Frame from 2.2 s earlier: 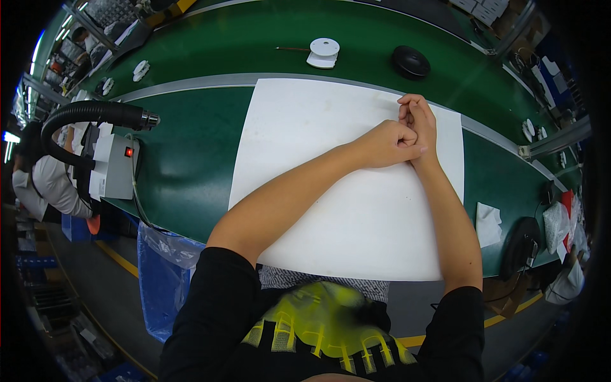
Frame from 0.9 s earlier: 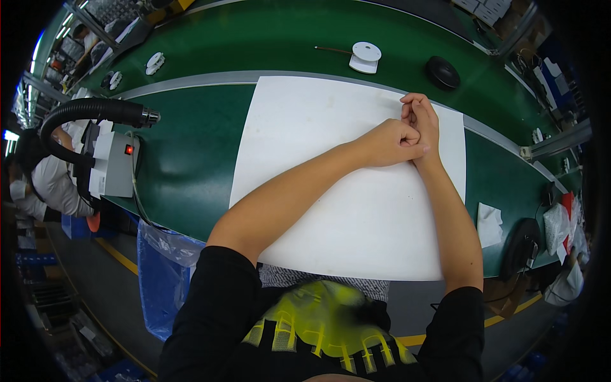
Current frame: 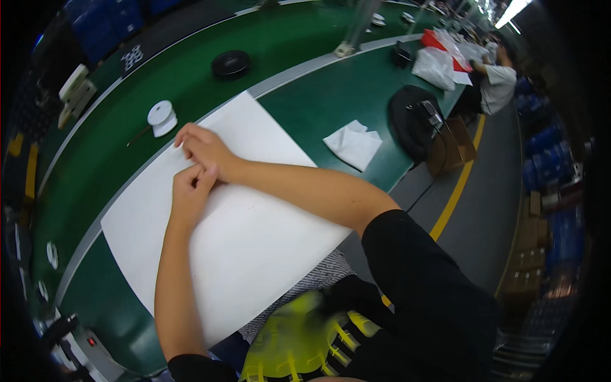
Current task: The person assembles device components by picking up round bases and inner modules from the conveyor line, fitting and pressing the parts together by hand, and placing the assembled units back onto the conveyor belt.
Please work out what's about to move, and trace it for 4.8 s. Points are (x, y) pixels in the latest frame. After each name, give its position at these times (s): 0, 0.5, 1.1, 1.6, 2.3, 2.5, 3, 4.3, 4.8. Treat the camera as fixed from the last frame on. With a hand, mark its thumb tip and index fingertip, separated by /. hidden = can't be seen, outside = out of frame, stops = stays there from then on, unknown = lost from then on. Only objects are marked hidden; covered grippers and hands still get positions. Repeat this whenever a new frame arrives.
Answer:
round black base with white plate: (231, 64) (231, 64) (236, 64) (154, 166) (214, 219) (222, 254) (216, 229) (110, 281) (152, 340)
round black base with white plate: hidden hidden hidden (176, 157) (230, 210) (232, 248) (226, 221) (233, 253) (233, 253)
white inner module with wire: (378, 19) (378, 19) (378, 19) (378, 19) (378, 19) (378, 24) (388, 13) (139, 265) (103, 289)
left hand: (214, 169)/(202, 190) (244, 71)/(236, 58) (255, 69)/(244, 47) (179, 170)/(147, 124) (260, 211)/(208, 175) (238, 228)/(200, 205) (259, 228)/(204, 194) (91, 310)/(81, 288) (124, 363)/(115, 336)
right hand: (190, 145)/(181, 146) (172, 160)/(168, 157) (165, 169)/(162, 151) (198, 118)/(194, 117) (385, 28)/(392, 22) (374, 26)/(379, 19) (388, 7)/(394, 4) (120, 229)/(111, 241) (92, 268)/(89, 285)

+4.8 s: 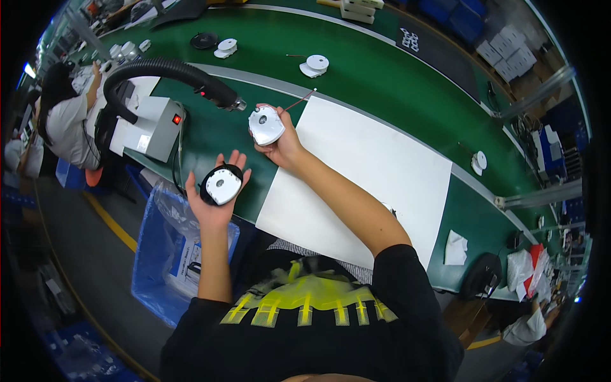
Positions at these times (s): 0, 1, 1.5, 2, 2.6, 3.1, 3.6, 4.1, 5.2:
round black base with white plate: (221, 185) (365, 189) (370, 193) (389, 205) (401, 223) (399, 207) (348, 167) (381, 206) (478, 149)
white inner module with wire: (266, 125) (394, 199) (394, 200) (414, 214) (426, 231) (422, 218) (480, 230) (403, 221) (480, 155)
left hand: (191, 172)/(216, 152) (375, 178)/(392, 159) (391, 189)/(400, 166) (412, 203)/(414, 183) (421, 233)/(427, 190) (422, 230)/(427, 177) (372, 170)/(376, 132) (409, 221)/(420, 173) (428, 111)/(435, 103)
right hand: (281, 107)/(259, 108) (378, 208)/(397, 183) (386, 211)/(399, 185) (410, 233)/(405, 190) (432, 256)/(429, 204) (416, 240)/(428, 208) (462, 231)/(476, 205) (408, 234)/(421, 207) (465, 143)/(474, 138)

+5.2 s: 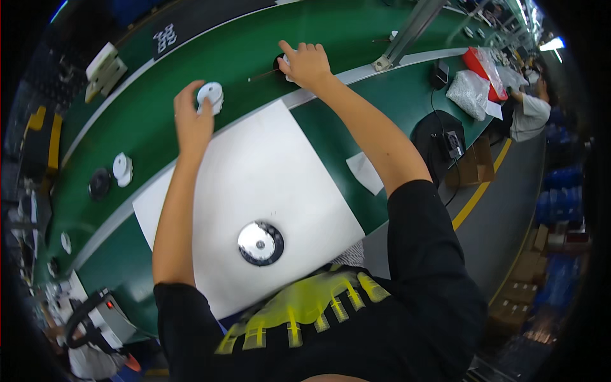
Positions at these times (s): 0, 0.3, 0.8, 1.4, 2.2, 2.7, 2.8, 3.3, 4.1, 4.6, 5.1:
round black base with white plate: (281, 65) (238, 139) stops
round black base with white plate: (261, 243) (261, 243) (258, 250) (246, 264) (139, 284) (160, 331) (163, 344) (120, 300) (140, 360) (155, 360) (224, 93)
white inner module with wire: (288, 67) (234, 138) stops
white inner module with wire: (210, 97) (210, 97) (210, 97) (210, 97) (275, 69) (117, 283) (117, 288) (137, 332) (154, 349) (158, 363) (228, 88)
left hand: (204, 99)/(201, 84) (170, 167)/(165, 156) (276, 277)/(268, 225) (265, 276)/(247, 246) (123, 282)/(119, 260) (154, 338)/(143, 315) (164, 353)/(148, 330) (112, 297)/(106, 277) (140, 331)/(141, 288) (162, 359)/(156, 289) (172, 135)/(151, 100)
right hand: (279, 64)/(282, 49) (364, 68)/(369, 55) (391, 40)/(397, 34) (445, 63)/(444, 48) (262, 66)/(260, 50) (110, 265)/(109, 268) (110, 268)/(108, 273) (125, 276)/(122, 292) (180, 336)/(157, 317) (201, 362)/(151, 337) (250, 68)/(248, 49)

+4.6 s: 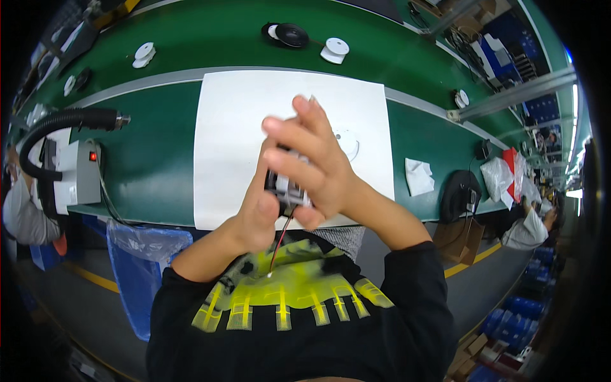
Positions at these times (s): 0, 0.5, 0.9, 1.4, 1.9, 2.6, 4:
round black base with white plate: (277, 180) (398, 61) (417, 70) stops
white inner module with wire: (294, 181) (421, 45) (478, 112) stops
white inner module with wire: (334, 51) (334, 51) (344, 54) (279, 67) (156, 130) (260, 155) (248, 175)
round black base with white plate: (291, 35) (291, 35) (305, 44) (185, 127) (135, 205) (180, 140) (231, 174)
left hand: (257, 193)/(299, 123) (312, 51)/(320, 16) (293, 61)/(313, 39) (159, 119)/(187, 100) (116, 214)/(118, 188) (149, 128)/(182, 108) (205, 153)/(255, 128)
right hand: (302, 224)/(259, 159) (393, 60)/(400, 48) (341, 44)/(351, 38) (293, 39)/(273, 37) (159, 108)/(145, 115) (283, 110)/(242, 114) (244, 192)/(247, 151)

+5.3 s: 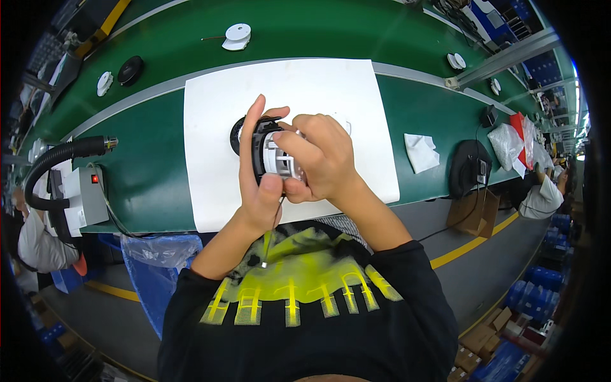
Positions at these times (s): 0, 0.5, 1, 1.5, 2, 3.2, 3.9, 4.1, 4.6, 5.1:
white inner module with wire: (282, 156) (292, 174) (281, 177) (283, 178) (287, 179) (293, 178) (290, 181) (302, 180) (414, 152) (332, 133)
round black base with white plate: (262, 153) (258, 174) (262, 175) (263, 175) (265, 175) (272, 176) (270, 178) (281, 180) (393, 154) (312, 126)
left hand: (276, 176)/(264, 100) (206, 168)/(259, 110) (242, 187)/(273, 115) (240, 192)/(283, 125) (249, 194)/(280, 119) (250, 200)/(290, 121) (258, 208)/(282, 124) (266, 222)/(296, 134) (251, 148)/(306, 101) (317, 148)/(307, 85)
right hand: (273, 183)/(276, 139) (288, 186)/(288, 143) (277, 193)/(278, 156) (284, 202)/(278, 151) (284, 196)/(283, 153) (288, 205)/(289, 156) (284, 205)/(290, 160) (287, 218)/(271, 163) (306, 178)/(286, 123) (310, 161)/(308, 114)

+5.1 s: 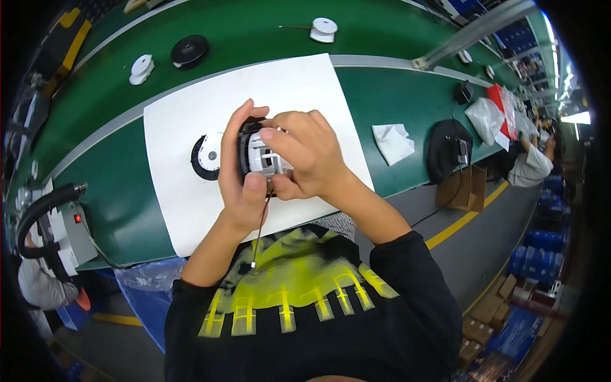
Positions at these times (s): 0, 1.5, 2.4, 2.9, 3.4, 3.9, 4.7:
white inner module with wire: (269, 158) (388, 44) stops
round black base with white plate: (248, 153) (388, 46) stops
round black base with white plate: (208, 156) (111, 178) (112, 199) (157, 190) (153, 211) (161, 207) (153, 214)
white inner module with wire: (324, 30) (180, 99) (133, 180) (193, 197) (174, 213) (187, 220) (170, 212)
left hand: (252, 180)/(249, 102) (95, 191)/(93, 168) (94, 206)/(95, 186) (120, 187)/(148, 147) (116, 210)/(156, 159) (121, 187)/(162, 153) (122, 215)/(160, 161)
right hand: (262, 181)/(249, 136) (196, 60)/(175, 71) (131, 144)/(121, 160) (215, 136)/(180, 151) (177, 230)/(156, 197) (204, 219)/(186, 174) (174, 230)/(154, 199)

